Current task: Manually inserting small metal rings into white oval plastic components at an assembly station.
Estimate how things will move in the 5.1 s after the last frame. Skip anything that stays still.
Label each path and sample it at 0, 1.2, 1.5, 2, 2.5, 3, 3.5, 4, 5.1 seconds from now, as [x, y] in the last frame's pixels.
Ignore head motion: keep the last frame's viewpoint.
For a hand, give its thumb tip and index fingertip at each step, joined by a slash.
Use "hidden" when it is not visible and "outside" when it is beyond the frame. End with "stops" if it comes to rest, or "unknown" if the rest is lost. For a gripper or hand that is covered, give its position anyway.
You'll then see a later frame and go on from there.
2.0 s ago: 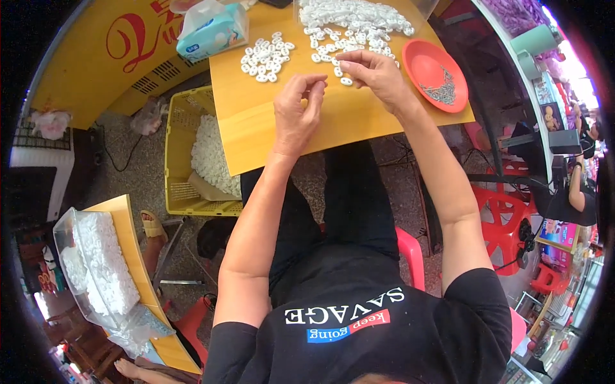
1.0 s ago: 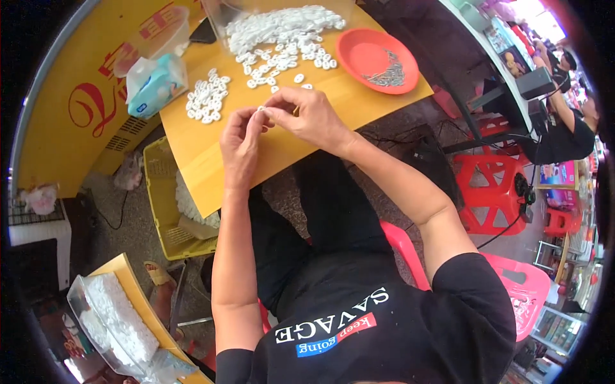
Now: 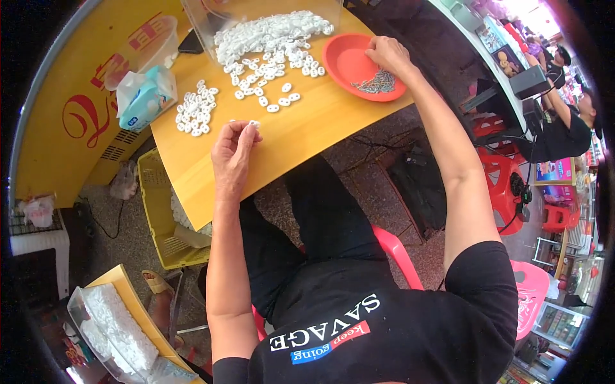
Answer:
white oval plastic piece: [255, 124] [254, 119] [255, 122] [257, 122] [255, 122] [252, 120] [250, 120] [259, 130] [223, 154]
small metal ring: hidden [266, 109] [259, 115] [259, 118] [257, 119] [254, 119] hidden hidden hidden
left hand: [252, 126]/[254, 127] [250, 122]/[254, 121] [253, 124]/[255, 125] [254, 124]/[256, 126] [252, 123]/[256, 125] [247, 122]/[253, 124] [249, 122]/[253, 124] [258, 132]/[259, 135] [221, 158]/[227, 154]
right hand: [371, 51]/[371, 48] [268, 111]/[261, 101] [261, 112]/[255, 101] [261, 116]/[252, 103] [259, 117]/[253, 108] [258, 114]/[257, 117] [254, 117]/[257, 118] [263, 124]/[267, 126] [234, 120]/[234, 115]

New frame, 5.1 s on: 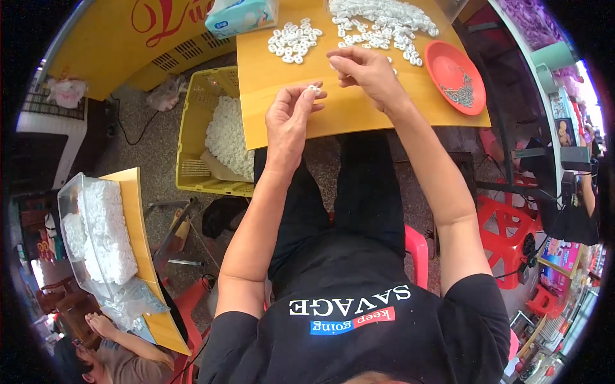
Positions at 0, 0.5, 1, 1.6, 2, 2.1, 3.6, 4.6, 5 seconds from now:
white oval plastic piece: [314, 88] [333, 104] [343, 96] [344, 96] [344, 95] [344, 94] [310, 104] hidden hidden
white oval plastic piece: [333, 65] [350, 85] [359, 88] [353, 93] [358, 87] [359, 89] [314, 103] hidden hidden
left hand: [312, 90]/[317, 90] [330, 107]/[333, 101] [341, 96]/[342, 96] [344, 95]/[340, 97] unknown
right hand: [332, 65]/[331, 62] [353, 90]/[353, 80] [371, 89]/[358, 77] [361, 93]/[353, 84] [366, 88]/[357, 80] [367, 88]/[358, 80] [327, 107]/[325, 77] [398, 63]/[397, 61] [367, 47]/[367, 44]

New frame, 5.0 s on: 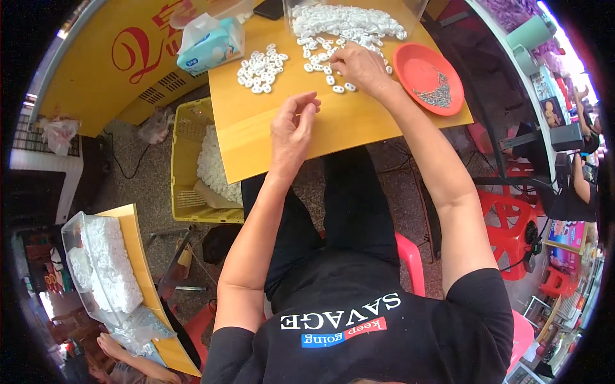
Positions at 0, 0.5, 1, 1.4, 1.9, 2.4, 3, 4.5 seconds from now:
white oval plastic piece: hidden [323, 73] [317, 104] [317, 106] [318, 109] [319, 113] [318, 110] [318, 106]
small metal ring: hidden hidden hidden hidden hidden hidden [407, 71] [322, 103]
left hand: [311, 106]/[313, 96] [311, 100]/[314, 93] [312, 101]/[321, 105] [316, 107]/[318, 108] stops
right hand: [336, 62]/[335, 60] [327, 69]/[327, 69] [334, 107]/[329, 99] [329, 108]/[327, 99] [406, 82]/[407, 78] [414, 79]/[417, 79] [407, 73]/[404, 73] [326, 95]/[326, 105]

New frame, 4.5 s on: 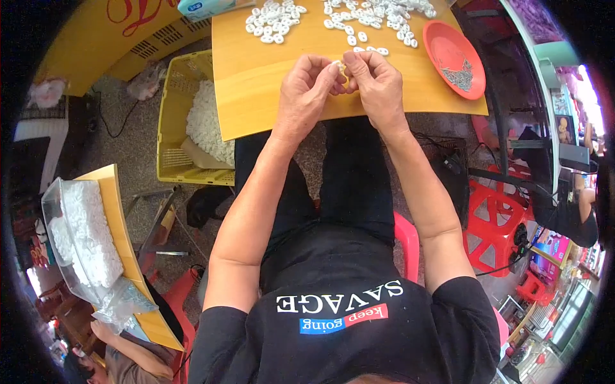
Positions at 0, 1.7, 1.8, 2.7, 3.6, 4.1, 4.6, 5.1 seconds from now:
white oval plastic piece: [337, 64] [325, 59] [326, 59] [325, 60] [326, 60] [330, 62] [330, 61] [325, 57]
white oval plastic piece: hidden hidden hidden [349, 47] [340, 54] [345, 52] [337, 57] [327, 55]
left hand: [336, 65]/[334, 67] [323, 59]/[325, 63] [324, 60]/[325, 63] [322, 60]/[324, 59] [322, 60]/[324, 60] [327, 61]/[327, 62] [328, 60]/[329, 60] [323, 60]/[321, 63]
right hand: [349, 54]/[345, 65] [346, 41]/[351, 47] [354, 35]/[358, 40] [358, 45]/[349, 39] [346, 58]/[341, 52] [353, 56]/[347, 49] [345, 60]/[342, 52] [334, 57]/[330, 56]

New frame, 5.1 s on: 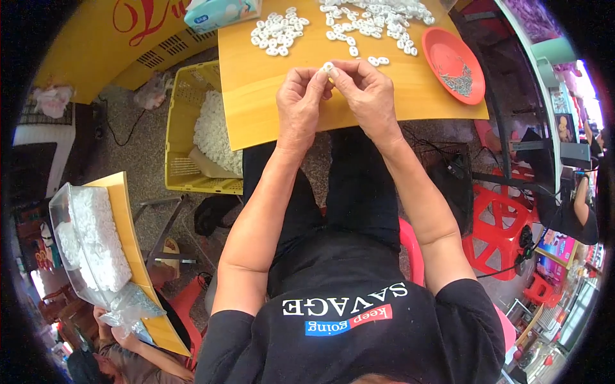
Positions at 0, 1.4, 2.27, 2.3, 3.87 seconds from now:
left hand: [325, 72]/[323, 75] [201, 110]/[191, 96] [315, 63]/[315, 54] [316, 63]/[317, 55] [336, 73]/[338, 72]
right hand: [335, 70]/[332, 68] [353, 42]/[350, 39] [332, 21]/[333, 20] [330, 22]/[331, 20] [354, 78]/[356, 72]

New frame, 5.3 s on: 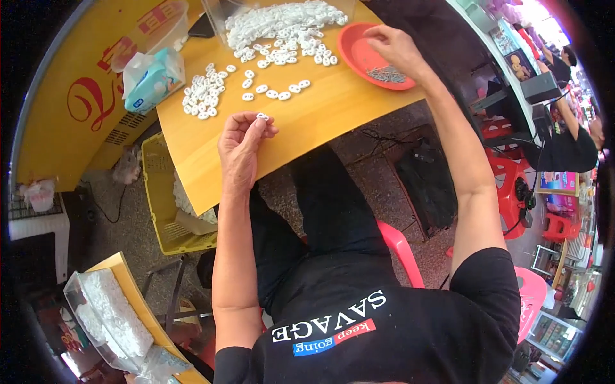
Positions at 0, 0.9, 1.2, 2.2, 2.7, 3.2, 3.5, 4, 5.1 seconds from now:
right hand: [371, 39]/[367, 32] [384, 41]/[379, 36] [383, 39]/[384, 42] [378, 29]/[372, 24] [390, 43]/[388, 31] [396, 42]/[388, 37] [398, 39]/[391, 31] [395, 41]/[390, 35] [388, 36]/[392, 39]

